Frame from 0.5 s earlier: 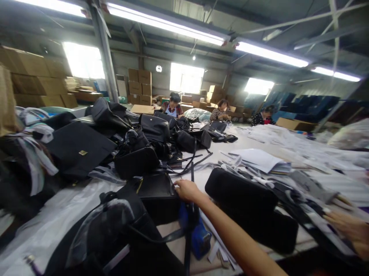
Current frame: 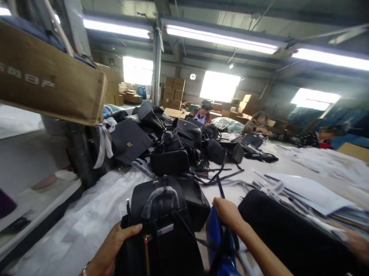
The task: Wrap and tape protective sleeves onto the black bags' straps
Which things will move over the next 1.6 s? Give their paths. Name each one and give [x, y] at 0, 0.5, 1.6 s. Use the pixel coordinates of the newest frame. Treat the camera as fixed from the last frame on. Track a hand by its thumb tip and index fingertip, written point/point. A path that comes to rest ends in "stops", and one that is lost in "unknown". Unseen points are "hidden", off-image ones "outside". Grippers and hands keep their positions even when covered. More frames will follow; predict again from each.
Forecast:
black backpack with thin straps: [161, 234] [167, 227] [176, 221]
left hand: [143, 224]/[146, 224] [159, 203]/[157, 197] [161, 218]/[163, 199]

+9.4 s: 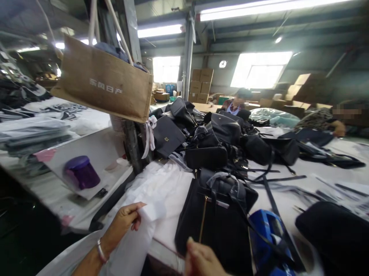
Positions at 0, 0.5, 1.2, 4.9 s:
translucent white protective sleeve: [147, 219] [147, 226] [140, 234] [151, 250]
left hand: [143, 211]/[149, 212] [135, 222]/[141, 222] [128, 220]/[132, 218] [147, 247]/[143, 260]
right hand: [181, 239]/[175, 266] [165, 211]/[167, 220] [165, 226]/[164, 238] unknown

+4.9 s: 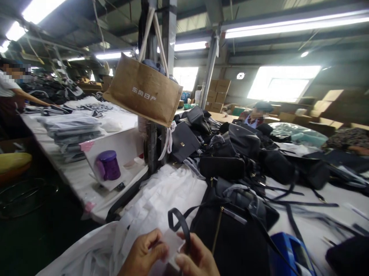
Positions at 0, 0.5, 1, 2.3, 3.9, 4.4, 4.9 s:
translucent white protective sleeve: [172, 247] [183, 252] [182, 249] [164, 253] hidden [163, 261] [164, 261]
left hand: [169, 243]/[163, 255] [183, 247]/[175, 253] [180, 246]/[178, 248] [163, 252]/[159, 260] unknown

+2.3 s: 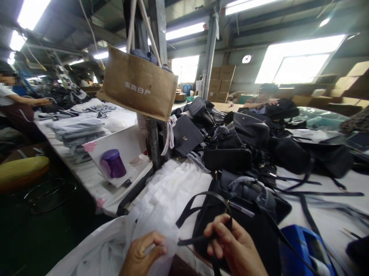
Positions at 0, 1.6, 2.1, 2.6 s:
translucent white protective sleeve: [167, 247] hidden [166, 255] [167, 255]
right hand: [218, 224]/[214, 230] [206, 223]/[206, 222] stops

